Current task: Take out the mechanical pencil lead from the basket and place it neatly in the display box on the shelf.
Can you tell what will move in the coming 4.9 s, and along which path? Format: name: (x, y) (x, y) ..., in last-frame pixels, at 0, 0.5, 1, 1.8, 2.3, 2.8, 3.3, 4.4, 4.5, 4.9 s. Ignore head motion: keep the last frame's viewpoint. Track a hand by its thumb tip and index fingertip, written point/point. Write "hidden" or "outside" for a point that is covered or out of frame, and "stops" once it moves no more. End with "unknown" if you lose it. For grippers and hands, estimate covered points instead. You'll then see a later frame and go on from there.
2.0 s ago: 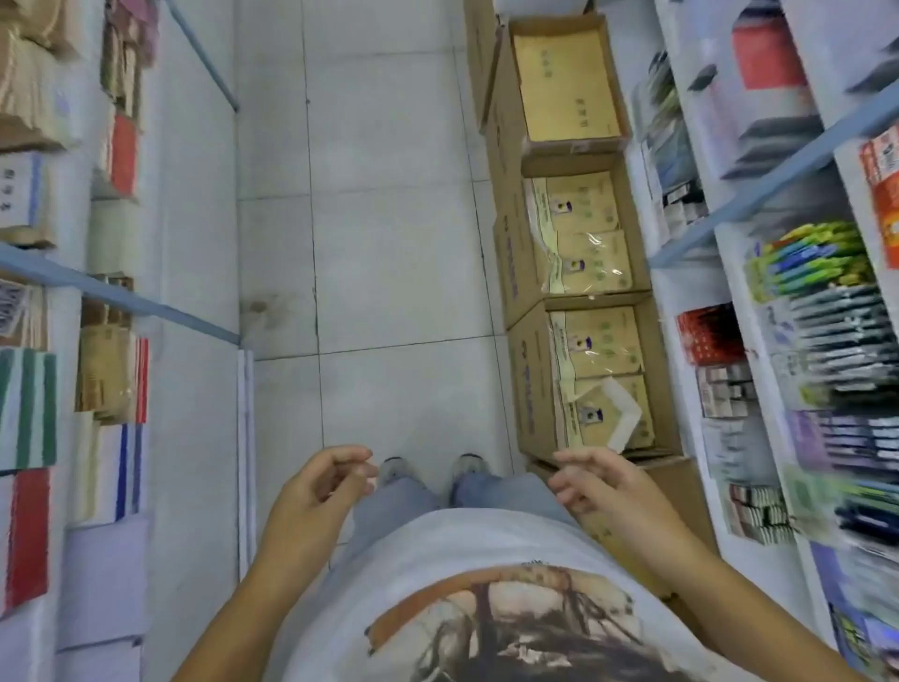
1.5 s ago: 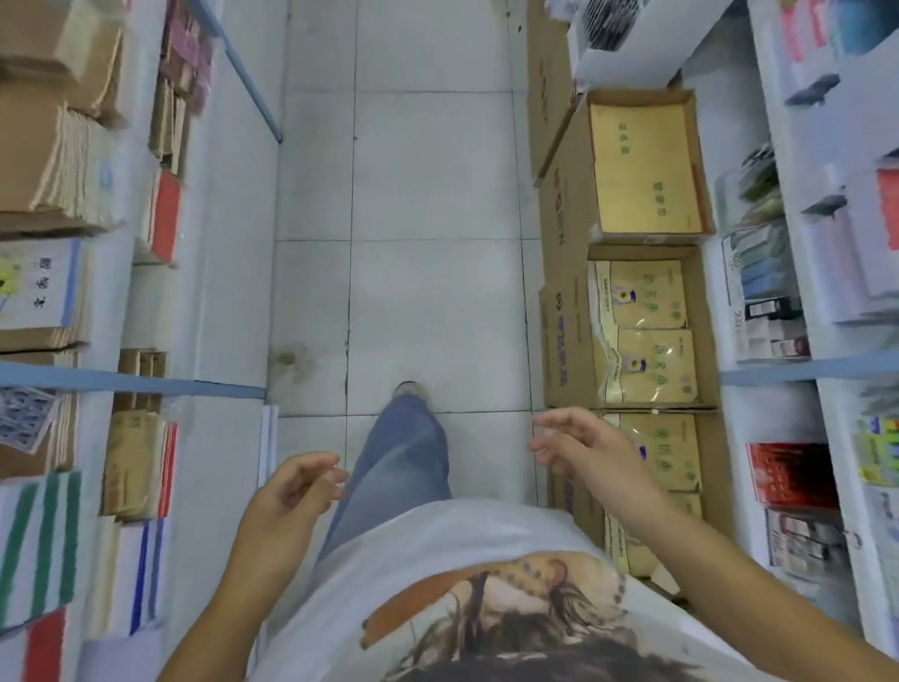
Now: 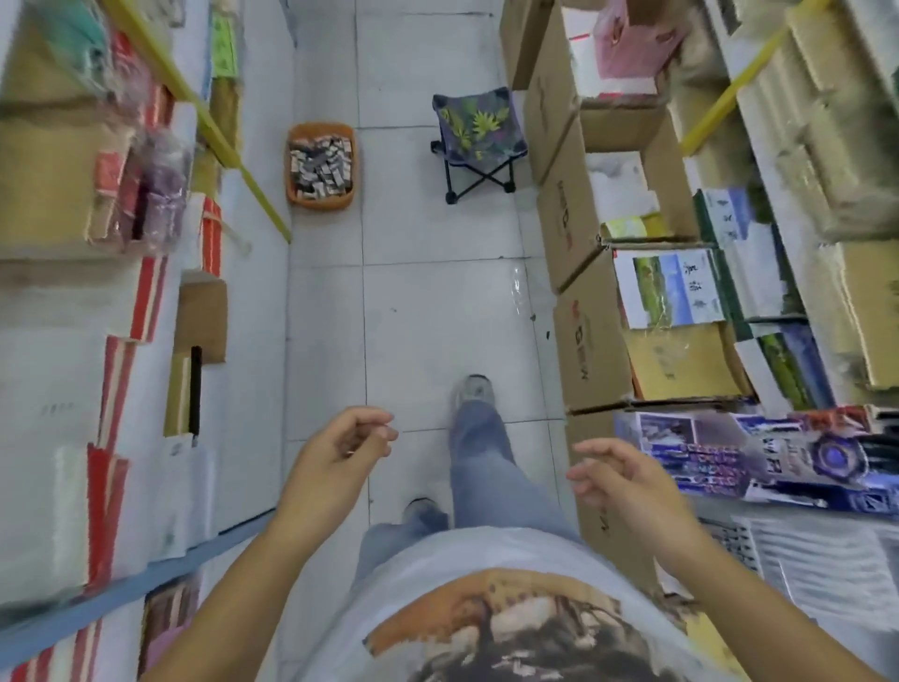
clear pencil lead case: hidden hidden hidden hidden hidden hidden hidden (310, 142) (307, 139) (294, 103)
clear pencil lead case: hidden hidden hidden hidden hidden hidden hidden (309, 163) (300, 152) (277, 113)
left hand: (380, 431)/(391, 423) (331, 218)/(338, 206) (306, 8)/outside (253, 3)/outside (280, 5)/(277, 7) (319, 131)/(317, 130) (341, 176)/(322, 183) (314, 163)/(313, 168) (306, 151)/(302, 158) (286, 112)/(282, 119)
right hand: (586, 467)/(573, 454) (502, 138)/(490, 133) outside outside outside (316, 97)/(312, 106) (331, 146)/(313, 143) (315, 145)/(309, 146) (313, 142)/(305, 142) (301, 103)/(284, 110)

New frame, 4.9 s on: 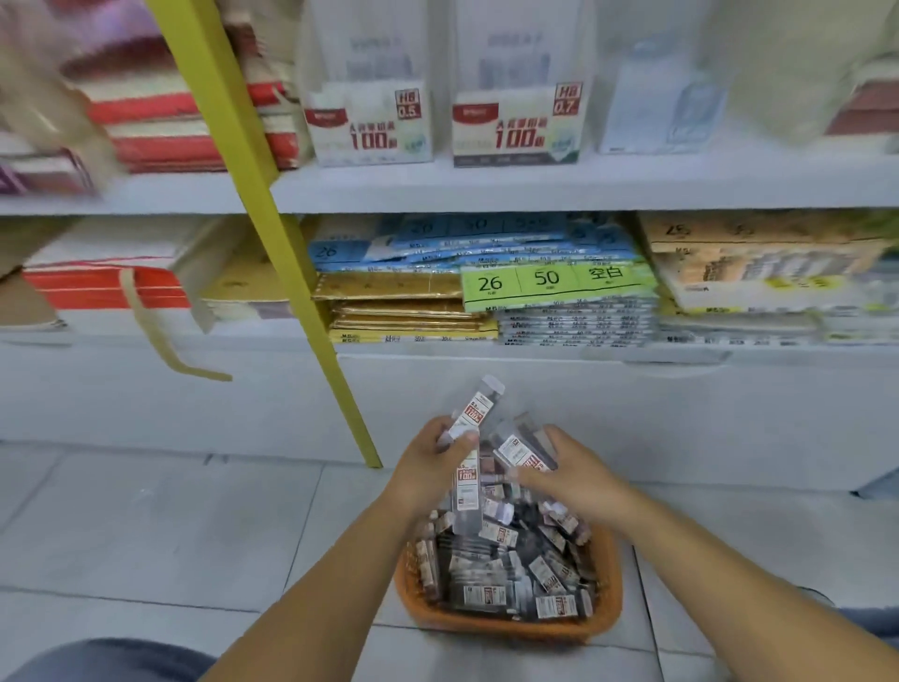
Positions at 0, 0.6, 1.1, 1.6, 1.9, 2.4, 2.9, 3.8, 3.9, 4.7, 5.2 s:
clear pencil lead case: (521, 451) (507, 374) (490, 360) (493, 321) (485, 325) (486, 263) outside (341, 52) (340, 49) outside outside
clear pencil lead case: hidden hidden hidden (437, 333) (414, 313) (403, 249) (323, 125) (287, 120) (281, 112) (335, 101) outside
clear pencil lead case: (473, 411) (450, 306) (469, 305) (419, 287) (388, 263) (345, 206) (251, 82) (226, 82) (220, 74) (264, 49) (222, 55)
left hand: (476, 430)/(471, 423) (449, 317)/(447, 307) (455, 316)/(462, 306) (426, 323)/(414, 297) (403, 306)/(389, 277) (376, 252)/(355, 221) (295, 120)/(249, 94) (265, 117)/(227, 99) (254, 110)/(227, 95) (328, 123)/(299, 95) (275, 116)/(253, 98)
right hand: (502, 467)/(518, 434) (503, 405)/(506, 374) (483, 385)/(483, 357) (472, 334)/(475, 314) (489, 334)/(470, 284) (519, 238)/(513, 196) outside outside outside (360, 66)/(377, 53) outside

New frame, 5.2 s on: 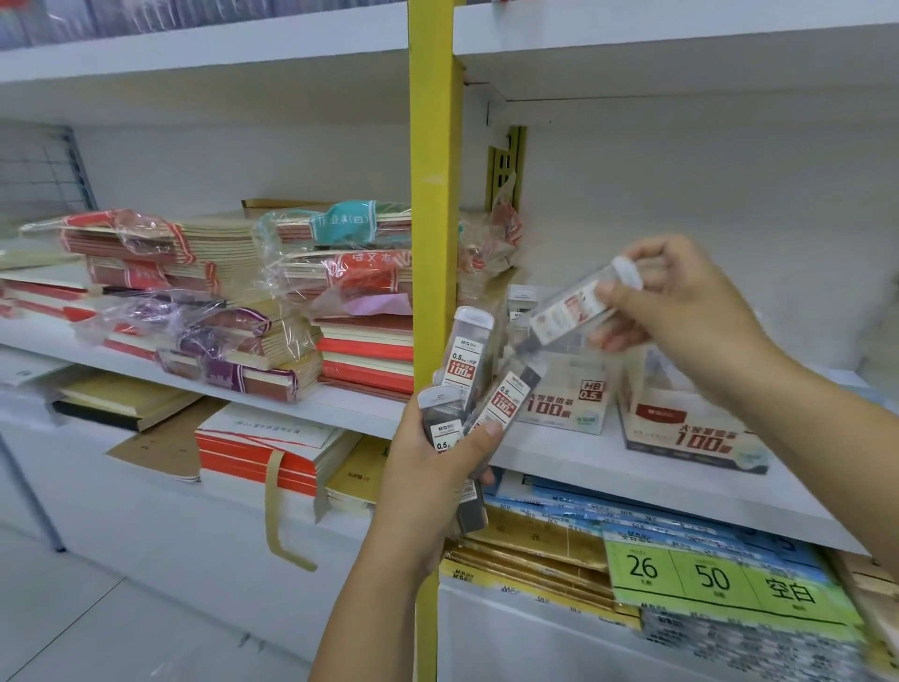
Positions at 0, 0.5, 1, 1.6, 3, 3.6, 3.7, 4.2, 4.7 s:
clear pencil lead case: (573, 307) (527, 318) (528, 310) (523, 307) hidden hidden hidden hidden hidden
clear pencil lead case: (503, 399) (483, 383) (480, 385) (519, 360) (519, 299) hidden hidden hidden hidden
clear pencil lead case: (464, 359) (438, 350) (436, 352) (466, 353) (535, 317) (521, 315) (522, 321) stops
clear pencil lead case: (447, 436) (423, 426) (421, 425) (448, 438) (458, 453) (454, 449) (459, 448) (493, 439) (559, 393)
clear pencil lead case: hidden hidden hidden hidden hidden hidden hidden (469, 415) (512, 440)
left hand: (501, 419)/(471, 385) (475, 405)/(447, 376) (470, 405)/(440, 378) (487, 397)/(470, 386) (487, 402)/(487, 405) (466, 411)/(473, 394) (472, 413)/(476, 390) (517, 417)/(498, 386) (533, 441)/(530, 391)
right hand: (598, 286)/(612, 264) (520, 302)/(533, 278) (524, 290)/(532, 268) (542, 323)/(547, 308) (564, 283)/(565, 269) (524, 287)/(527, 264) (525, 296)/(528, 276) (511, 363)/(505, 359) (582, 343)/(581, 340)

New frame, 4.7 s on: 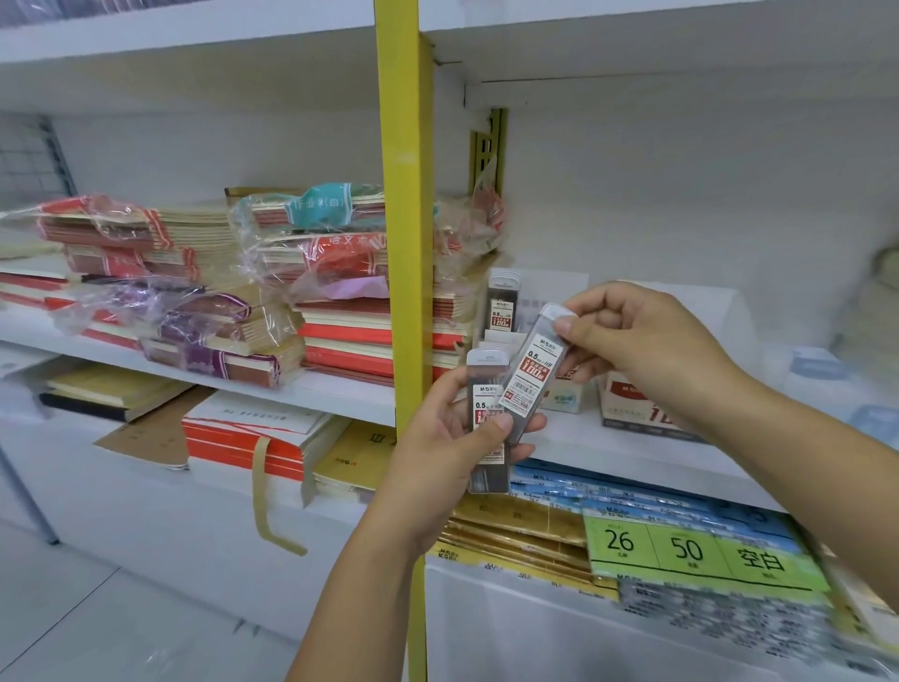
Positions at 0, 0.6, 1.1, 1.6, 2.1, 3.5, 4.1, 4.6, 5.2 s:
clear pencil lead case: (532, 371) (545, 287) (536, 309) hidden hidden hidden hidden hidden hidden
clear pencil lead case: (487, 418) (469, 401) (473, 399) (539, 308) (536, 299) hidden hidden hidden (535, 310)
clear pencil lead case: hidden hidden hidden hidden hidden hidden hidden outside (543, 663)
clear pencil lead case: hidden hidden hidden hidden hidden hidden hidden outside (515, 626)
left hand: (508, 418)/(504, 370) (479, 395)/(484, 357) (482, 394)/(478, 357) (516, 356)/(497, 323) (540, 383)/(523, 327) outside outside outside outside/(554, 657)
right hand: (554, 321)/(554, 319) (539, 258)/(546, 244) (538, 279)/(537, 265) (553, 263)/(554, 241) (545, 274)/(538, 255) outside outside outside (616, 672)/(591, 659)

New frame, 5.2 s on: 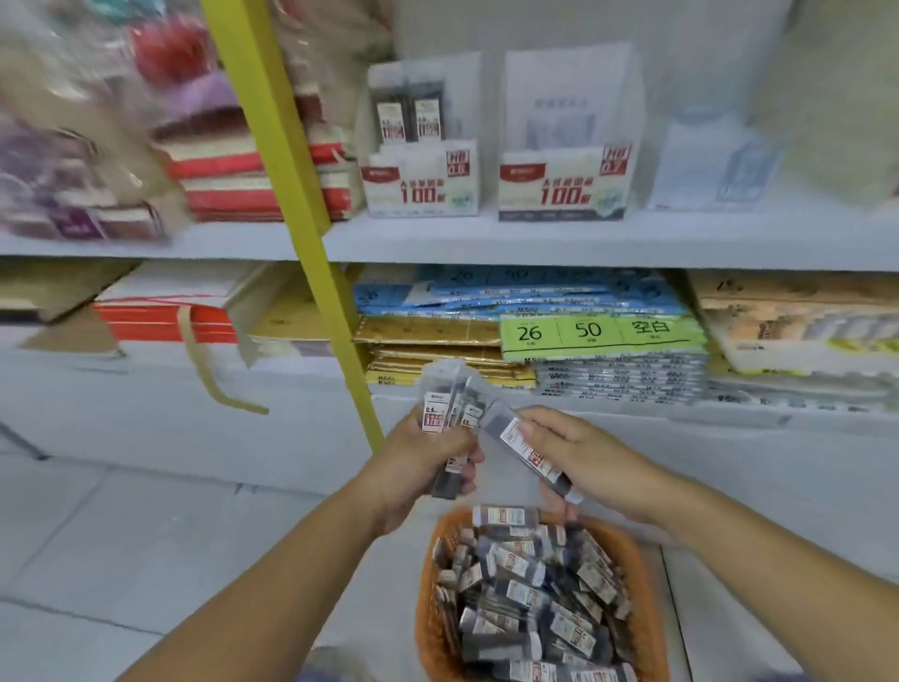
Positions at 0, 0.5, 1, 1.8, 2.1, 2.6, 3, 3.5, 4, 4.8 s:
clear pencil lead case: (530, 451) (511, 241) (450, 13) (404, 91) outside stops
clear pencil lead case: (461, 433) (430, 281) (382, 196) (371, 191) (376, 179) (429, 140) (450, 61) (462, 111) (425, 33) hidden
clear pencil lead case: hidden hidden hidden hidden hidden (387, 138) (379, 156) (382, 168) (397, 153) (452, 80)
clear pencil lead case: hidden hidden hidden hidden hidden hidden hidden hidden (365, 152) (380, 177)
clear pencil lead case: (435, 411) (388, 273) (340, 192) (326, 188) (331, 177) (348, 168) (340, 180) (343, 187) (346, 173) (350, 189)
left hand: (478, 442)/(472, 429) (465, 283)/(442, 258) (405, 175)/(393, 164) (388, 170)/(379, 160) (406, 174)/(394, 155) (386, 157)/(401, 140) (377, 163)/(383, 144) (378, 168)/(385, 157) (392, 147)/(406, 143) (375, 185)/(385, 174)
right hand: (519, 426)/(498, 420) (571, 236)/(552, 231) outside (424, 67)/(416, 60) (369, 117)/(368, 93) (431, 88)/(432, 70) (445, 11)/outside (452, 59)/(454, 53) (401, 107)/(390, 70) (451, 54)/(447, 24)

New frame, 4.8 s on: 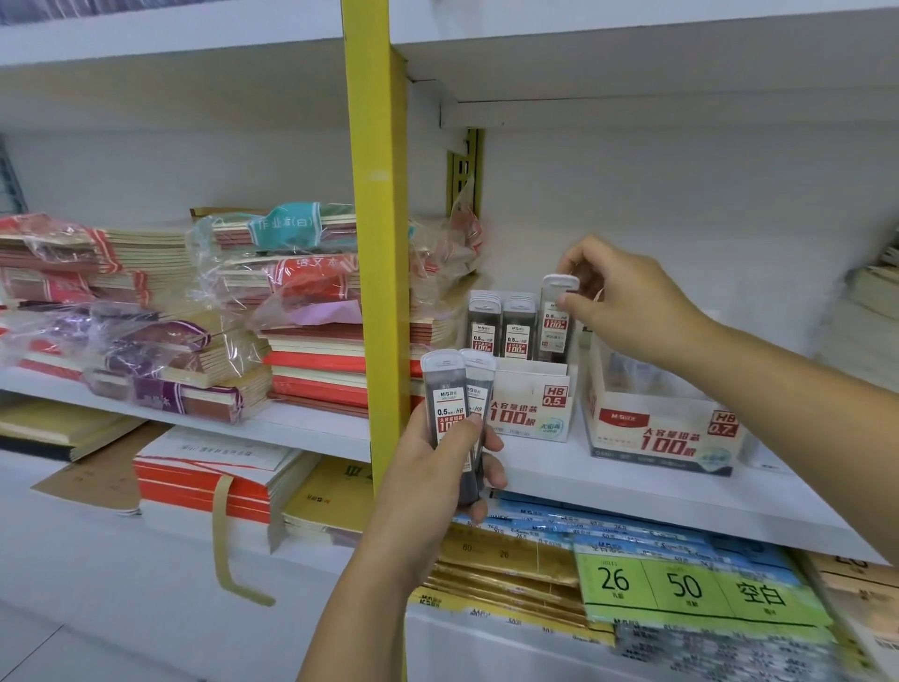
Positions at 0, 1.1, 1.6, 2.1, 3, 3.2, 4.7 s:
clear pencil lead case: (478, 401) (509, 395) (564, 304) (552, 333) (549, 345) hidden hidden
clear pencil lead case: (449, 413) (473, 419) (448, 414) (448, 416) (527, 320) (559, 308) (533, 344)
clear pencil lead case: hidden hidden hidden hidden (444, 419) (433, 417) (482, 333)
left hand: (476, 413)/(487, 403) (502, 417)/(509, 395) (472, 411)/(481, 394) (472, 412)/(477, 394) (460, 409)/(473, 403) (441, 407)/(462, 395) (501, 434)/(485, 364)
right hand: (553, 298)/(555, 278) (521, 363)/(520, 341) (579, 273)/(580, 259) (554, 298)/(554, 294) (550, 272)/(566, 265) (560, 268)/(569, 260) (477, 304)/(470, 285)

